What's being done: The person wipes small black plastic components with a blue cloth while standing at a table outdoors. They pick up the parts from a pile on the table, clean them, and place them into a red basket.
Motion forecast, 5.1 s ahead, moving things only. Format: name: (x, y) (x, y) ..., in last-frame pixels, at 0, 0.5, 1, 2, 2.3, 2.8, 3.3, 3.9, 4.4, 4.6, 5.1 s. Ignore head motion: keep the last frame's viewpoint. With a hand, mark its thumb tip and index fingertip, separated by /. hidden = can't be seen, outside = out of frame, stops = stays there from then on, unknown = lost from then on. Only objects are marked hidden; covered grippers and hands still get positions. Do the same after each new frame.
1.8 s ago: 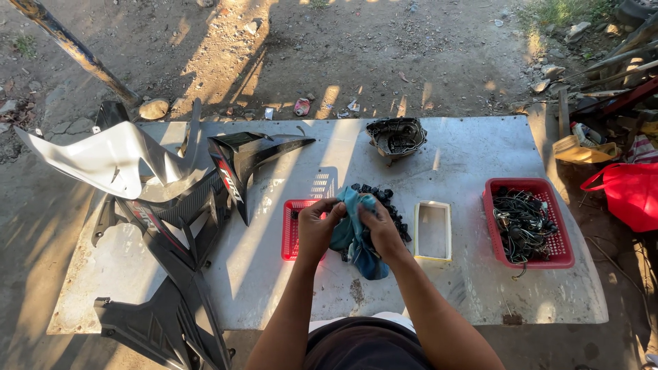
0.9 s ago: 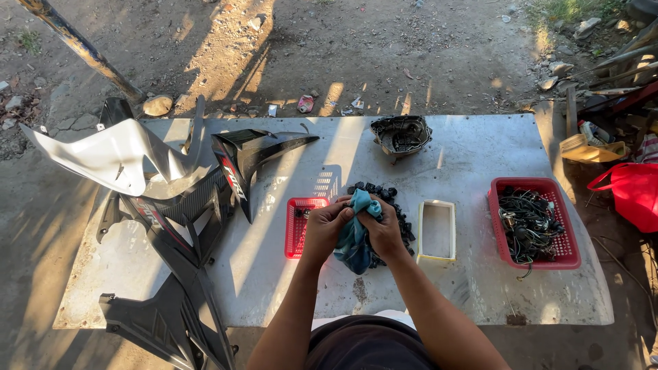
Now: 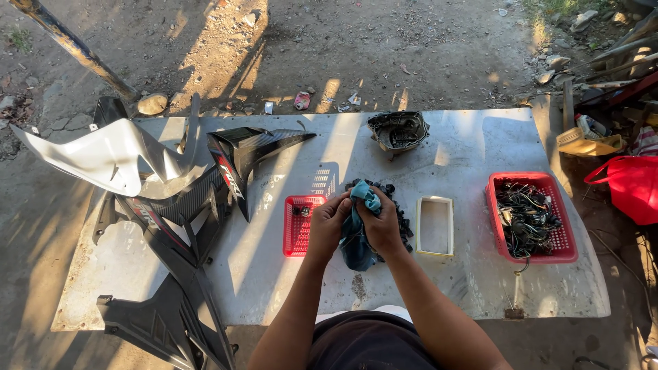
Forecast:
blue cloth: (359, 224) (359, 227) (359, 224) (353, 224) (351, 235) (353, 239) (356, 242) (389, 236) (403, 267) (389, 264) (349, 242)
small black plastic component: hidden hidden hidden hidden hidden hidden hidden (357, 208) (376, 220) (369, 218) (335, 209)
left hand: (350, 200)/(356, 194) (353, 201)/(361, 194) (345, 197)/(359, 201) (347, 194)/(343, 227) (345, 192)/(343, 227) (344, 202)/(342, 232) (353, 203)/(352, 235) (359, 207)/(370, 210) (384, 220)/(373, 212) (373, 221)/(363, 212) (335, 213)/(328, 203)
right hand: (358, 199)/(353, 186) (362, 199)/(361, 191) (355, 202)/(352, 183) (340, 222)/(341, 198) (344, 221)/(342, 205) (343, 222)/(344, 210) (358, 216)/(354, 210) (393, 215)/(399, 190) (383, 231)/(379, 216) (376, 224)/(368, 213) (342, 211)/(338, 201)

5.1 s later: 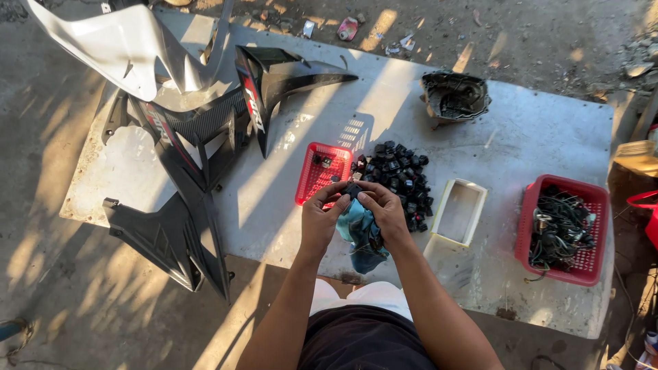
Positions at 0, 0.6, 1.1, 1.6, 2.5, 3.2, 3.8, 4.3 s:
blue cloth: (361, 232) (361, 216) (358, 202) (350, 205) (346, 212) (344, 213) (343, 220) (361, 192)
small black plastic component: (352, 191) (351, 175) (355, 173) (352, 168) (349, 180) (341, 178) (329, 181) (343, 172)
left hand: (352, 197)/(345, 183) (345, 178)/(345, 167) (351, 176)/(350, 173) (347, 170)/(347, 165) (345, 182)/(344, 179) (346, 180)/(338, 180) (332, 177)/(331, 178) (335, 159)/(346, 168)
right hand: (359, 195)/(357, 182) (356, 179)/(361, 173) (358, 168)/(361, 168) (353, 173)/(359, 167) (353, 186)/(359, 179) (345, 189)/(346, 177) (346, 194)/(340, 192) (383, 161)/(387, 178)

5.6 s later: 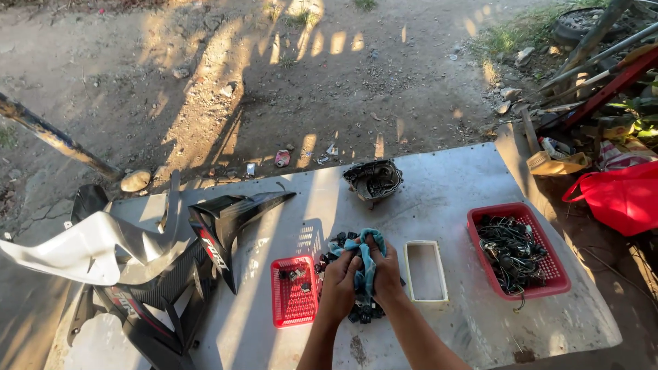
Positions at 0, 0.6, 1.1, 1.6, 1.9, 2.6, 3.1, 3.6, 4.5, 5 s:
blue cloth: (365, 259) (365, 260) (363, 255) (368, 260) (375, 261) (374, 257) (344, 274) (343, 277) (349, 285) (347, 277)
small black plastic component: hidden hidden (354, 239) (363, 243) (367, 243) (343, 242) (340, 240) (336, 246) stops
left hand: (356, 260)/(364, 261) (351, 245)/(356, 267) (354, 246)/(364, 244) (352, 239)/(364, 243) (358, 243)/(368, 251) (344, 247)/(336, 232) (342, 245)/(338, 233) (340, 249)/(337, 240) (336, 251)/(320, 236) (339, 249)/(332, 241)
right hand: (370, 241)/(359, 243) (371, 241)/(362, 249) (368, 238)/(355, 233) (356, 252)/(359, 236) (371, 246)/(369, 235) (396, 220)/(384, 232) (358, 233)/(342, 240) (351, 246)/(344, 230) (350, 257)/(339, 237) (351, 252)/(344, 240)

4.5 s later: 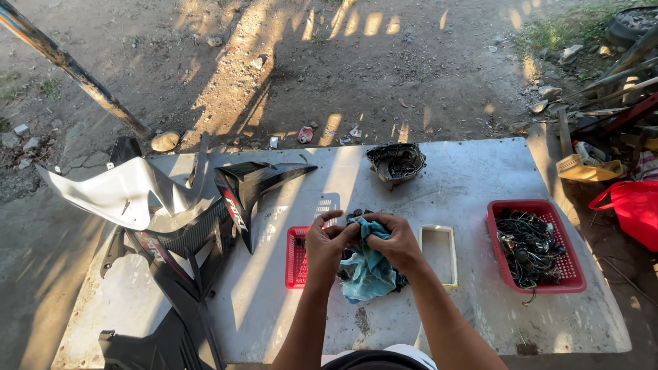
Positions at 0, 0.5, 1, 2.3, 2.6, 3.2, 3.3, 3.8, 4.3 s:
left hand: (358, 225)/(341, 213) (360, 224)/(353, 218) (360, 224)/(352, 217) (353, 218)/(348, 204) (358, 222)/(352, 209) (358, 226)/(355, 212) (351, 222)/(349, 208) (346, 221)/(348, 204) (349, 218)/(353, 211)
right hand: (369, 236)/(359, 217) (370, 231)/(364, 219) (368, 230)/(362, 218) (365, 220)/(363, 213) (367, 219)/(364, 213) (365, 218)/(364, 218) (361, 222)/(361, 222) stops

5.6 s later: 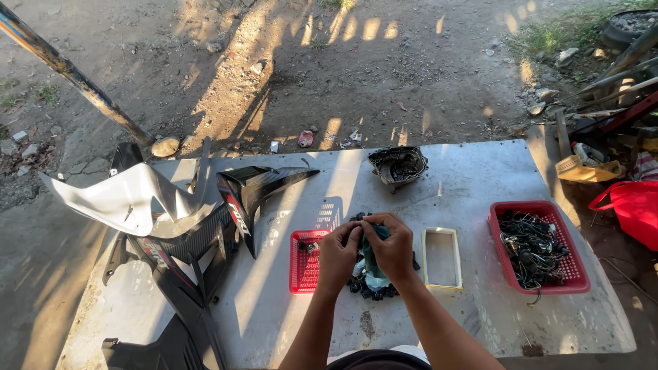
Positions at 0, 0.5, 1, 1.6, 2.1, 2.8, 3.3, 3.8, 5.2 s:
small black plastic component: (357, 225) (359, 221) (362, 229) (358, 225) (350, 223) (361, 219) (356, 220) (359, 222) (367, 235)
left hand: (358, 229)/(364, 222) (353, 224)/(358, 217) (362, 234)/(367, 225) (370, 233)/(351, 221) (346, 218)/(345, 203) (360, 218)/(359, 213) (351, 221)/(350, 215) (356, 224)/(352, 215) (373, 242)/(364, 230)
right hand: (365, 220)/(364, 220) (364, 224)/(363, 224) (370, 221)/(369, 223) (372, 214)/(370, 215) (374, 218)/(373, 219) (367, 217)/(369, 218) (365, 219)/(362, 221) (369, 219)/(365, 222) (375, 234)/(379, 233)

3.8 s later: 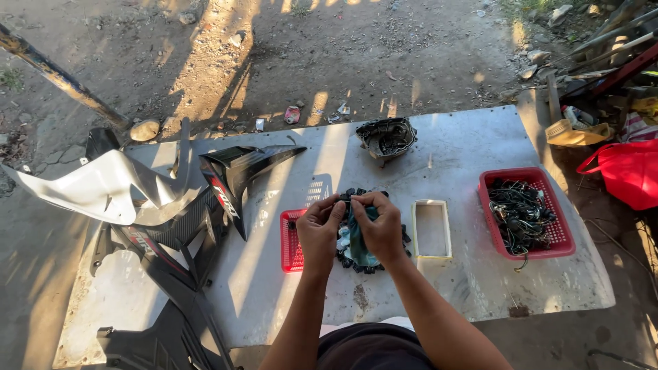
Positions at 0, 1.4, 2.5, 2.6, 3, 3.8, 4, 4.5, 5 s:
blue cloth: (357, 234) (362, 240) (370, 243) (370, 244) (374, 244) (374, 238) (361, 238) (347, 236) (347, 232)
small black plastic component: (345, 200) (354, 214) (365, 218) (365, 217) (363, 214) (363, 214) (347, 215) (335, 215) (336, 209)
left hand: (342, 203)/(338, 194) (360, 220)/(351, 208) (374, 226)/(360, 210) (370, 225)/(360, 208) (364, 223)/(358, 204) (364, 225)/(357, 206) (350, 221)/(343, 203) (336, 222)/(332, 206) (338, 218)/(334, 201)
right hand: (355, 198)/(352, 200) (362, 212)/(366, 210) (372, 210)/(375, 214) (373, 210)/(376, 215) (372, 214)/(376, 216) (372, 205)/(373, 207) (357, 213)/(361, 214) (344, 215)/(350, 211) (346, 204)/(353, 199)

